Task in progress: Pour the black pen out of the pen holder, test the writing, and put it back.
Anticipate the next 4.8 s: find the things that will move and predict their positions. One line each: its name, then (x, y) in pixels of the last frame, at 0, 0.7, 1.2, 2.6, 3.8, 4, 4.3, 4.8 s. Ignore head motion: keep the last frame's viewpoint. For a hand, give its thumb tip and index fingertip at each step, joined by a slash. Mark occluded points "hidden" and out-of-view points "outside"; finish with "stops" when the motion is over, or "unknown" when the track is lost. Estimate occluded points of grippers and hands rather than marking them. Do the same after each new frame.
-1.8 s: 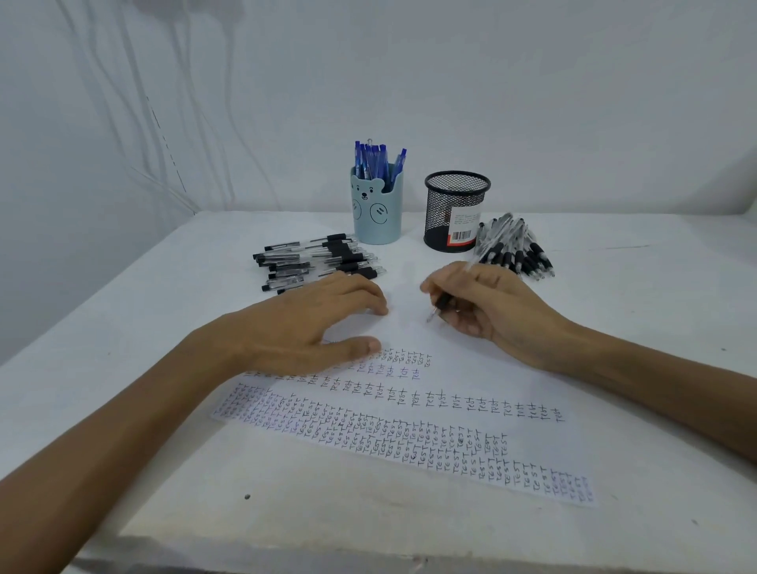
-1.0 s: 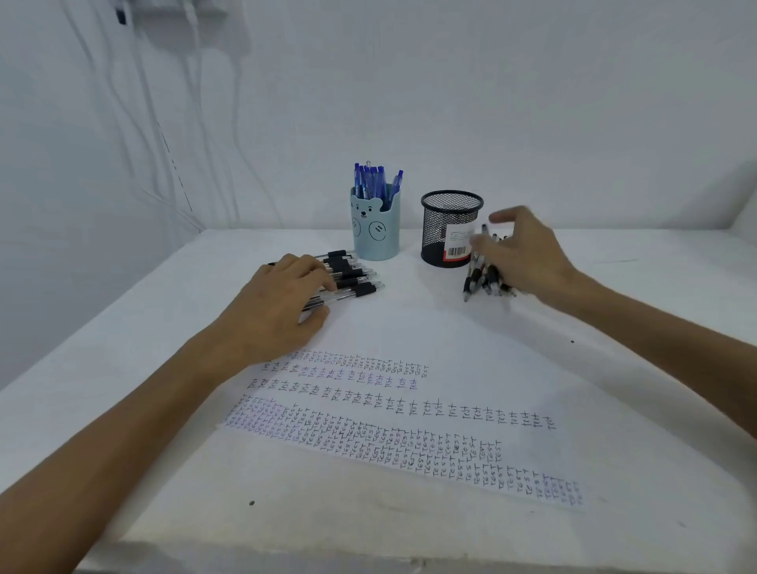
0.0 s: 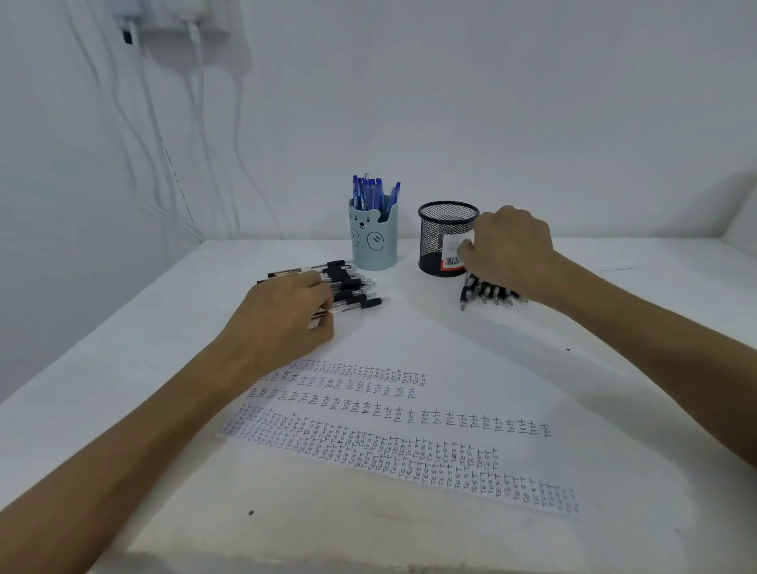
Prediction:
clear pen with black grip: (343, 309) (357, 290) (439, 274) (452, 315) (449, 310) (449, 309) (448, 308) (449, 298)
sheet of paper with handwriting: (402, 398) (402, 398) (402, 398) (388, 398) stops
left hand: (326, 314)/(324, 310) (355, 282)/(351, 269) (381, 355)/(387, 332) (377, 403)/(392, 334) (376, 402)/(391, 331) (375, 402)/(392, 331) (375, 402)/(392, 330) (353, 331)/(358, 310)
right hand: (472, 234)/(488, 238) (376, 292)/(386, 293) (418, 270)/(448, 306) (414, 363)/(414, 368) (414, 360)/(419, 365) (416, 359)/(419, 365) (415, 357)/(419, 364) (413, 310)/(416, 303)

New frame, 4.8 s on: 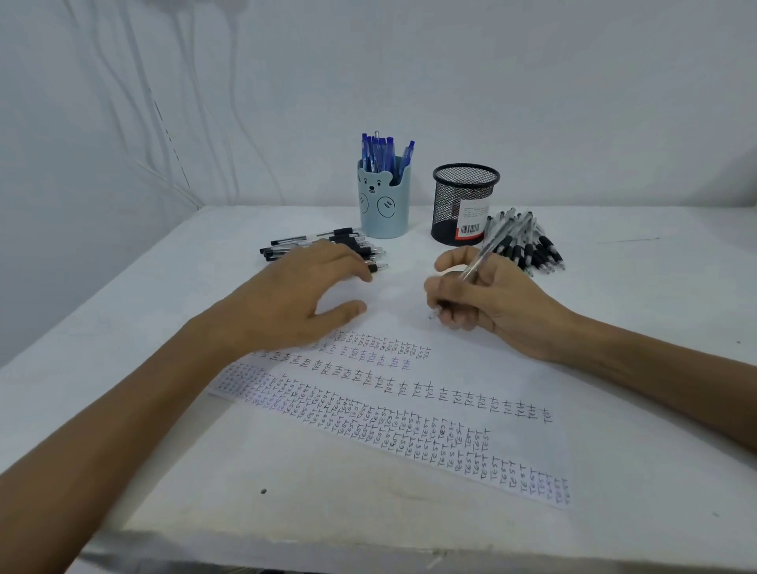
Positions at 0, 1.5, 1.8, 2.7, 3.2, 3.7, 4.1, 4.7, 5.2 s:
clear pen with black grip: (472, 267) (487, 247) hidden hidden hidden hidden hidden hidden hidden
clear pen with black grip: hidden (350, 262) (367, 268) (464, 228) (468, 273) (475, 285) stops
left hand: (366, 302)/(370, 280) (327, 261)/(328, 258) (372, 269)/(370, 261) (396, 330)/(403, 300) (403, 378)/(411, 296) stops
right hand: (433, 280)/(435, 273) (506, 214)/(520, 215) (415, 272)/(412, 245) (434, 235)/(451, 270) (437, 289)/(430, 303) (437, 332)/(443, 335) stops

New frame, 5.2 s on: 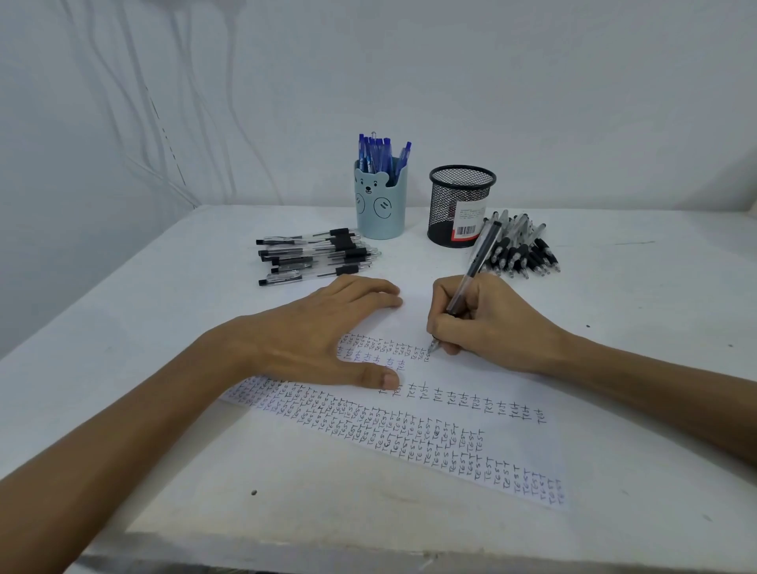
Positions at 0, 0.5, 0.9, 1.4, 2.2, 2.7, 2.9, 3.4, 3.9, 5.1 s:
clear pen with black grip: (468, 281) (480, 266) (461, 277) (486, 239) (483, 245) hidden hidden hidden hidden hidden
clear pen with black grip: (310, 276) (310, 276) (310, 276) (326, 279) (337, 267) (368, 274) (405, 274) (471, 257) (483, 275) (466, 282)
left hand: (395, 380)/(404, 299) (390, 348)/(401, 292) (318, 284)/(325, 266) (321, 277)/(331, 268) (334, 266)/(346, 261) (364, 274)/(366, 253) (342, 242)/(359, 245) (397, 365)/(404, 304) (396, 379)/(405, 301) (396, 379)/(407, 302)
right hand: (433, 329)/(438, 335) (438, 285)/(447, 305) (452, 246)/(442, 264) (476, 208)/(492, 210) (502, 207)/(512, 210) (392, 277)/(385, 266) (368, 299)/(418, 285) (432, 238)/(428, 279) (447, 243)/(434, 309) (436, 331)/(442, 336)

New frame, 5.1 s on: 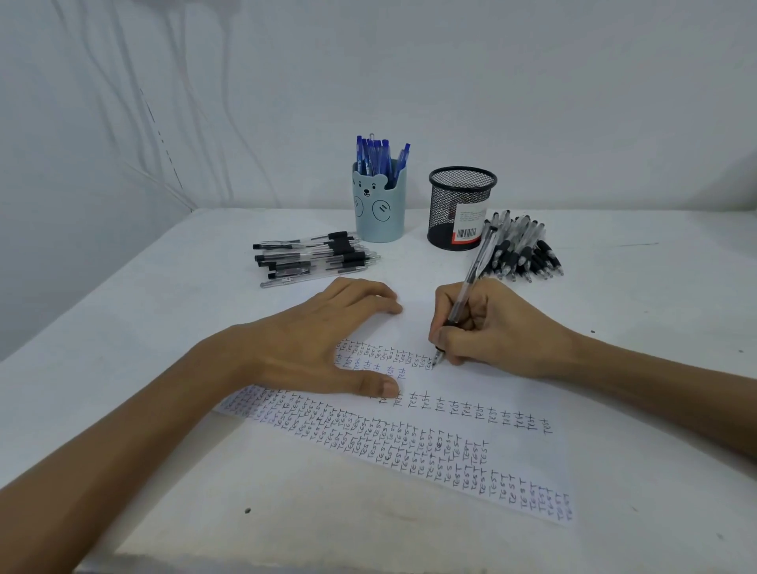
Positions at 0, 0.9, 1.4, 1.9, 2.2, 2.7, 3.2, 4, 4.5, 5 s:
clear pen with black grip: (466, 292) (468, 286) (471, 280) (469, 278) (475, 283) (518, 227) (507, 234) hidden hidden hidden
silver and white pen: hidden hidden hidden hidden hidden hidden (300, 256) (433, 301) (474, 278) (469, 294)
left hand: (395, 389)/(406, 308) (394, 388)/(405, 308) (394, 388)/(405, 306) (327, 290)/(334, 266) (304, 278)/(311, 256) (297, 278)/(300, 259) (298, 280)/(297, 281) (357, 262)/(374, 285) (411, 385)/(413, 314) (411, 386)/(413, 316)
right hand: (436, 338)/(442, 343) (440, 333)/(444, 336) (438, 319)/(453, 328) (451, 255)/(446, 273) (470, 249)/(447, 283) (512, 200)/(531, 188) (508, 206)/(511, 208) (392, 273)/(414, 267) (446, 320)/(445, 330) (439, 348)/(437, 357)

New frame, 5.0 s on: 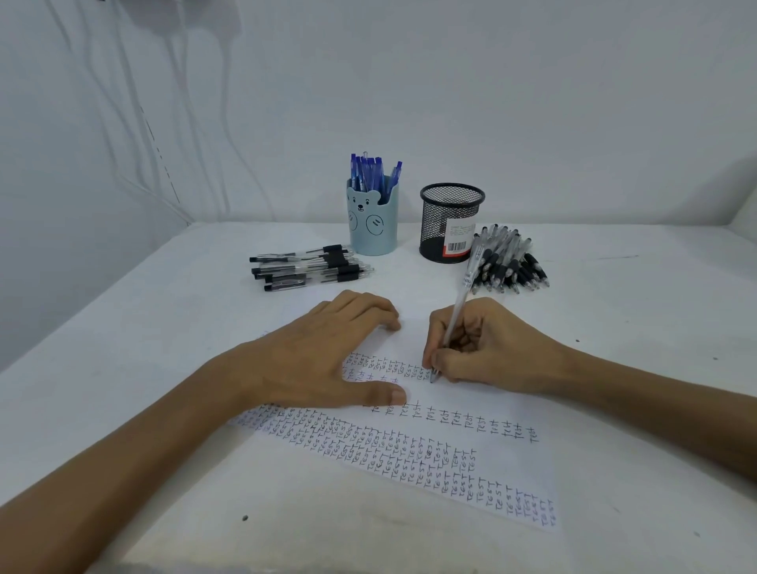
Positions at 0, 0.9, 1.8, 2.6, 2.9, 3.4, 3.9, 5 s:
silver and white pen: (459, 305) (458, 300) (461, 280) (553, 405) outside outside outside hidden
left hand: (404, 394)/(405, 326) (402, 392)/(404, 327) (400, 385)/(404, 326) (509, 374)/(504, 348) outside outside outside (465, 364)/(476, 331)
right hand: (430, 358)/(428, 366) (434, 350)/(435, 358) (435, 291)/(421, 314) (532, 379)/(528, 402) outside outside outside (533, 351)/(525, 358)

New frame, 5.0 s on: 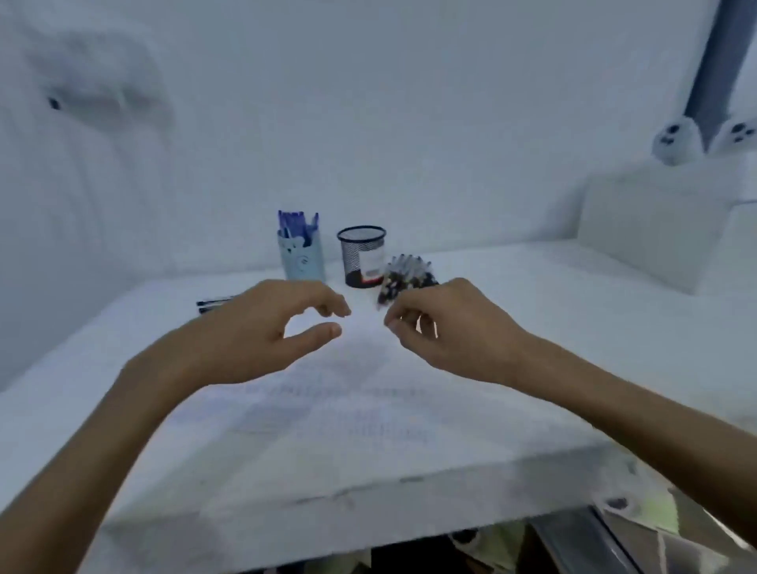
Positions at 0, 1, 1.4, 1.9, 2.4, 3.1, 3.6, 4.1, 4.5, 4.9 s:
clear pen with black grip: hidden hidden (243, 301) (293, 261) (320, 270) (336, 296) stops
sheet of paper with handwriting: (325, 381) (325, 381) (325, 381) (325, 381) (286, 368) (279, 368) stops
left hand: (340, 328)/(354, 312) (226, 329)/(238, 325) (209, 320)/(222, 316) (255, 362)/(269, 336) (247, 383)/(261, 330) (269, 392)/(283, 330) stops
right hand: (397, 322)/(395, 329) (251, 305)/(250, 298) (256, 305)/(262, 300) (263, 252)/(306, 274) (306, 252)/(295, 286) (312, 337)/(317, 341) (308, 341)/(313, 344) (310, 338)/(318, 342) stops

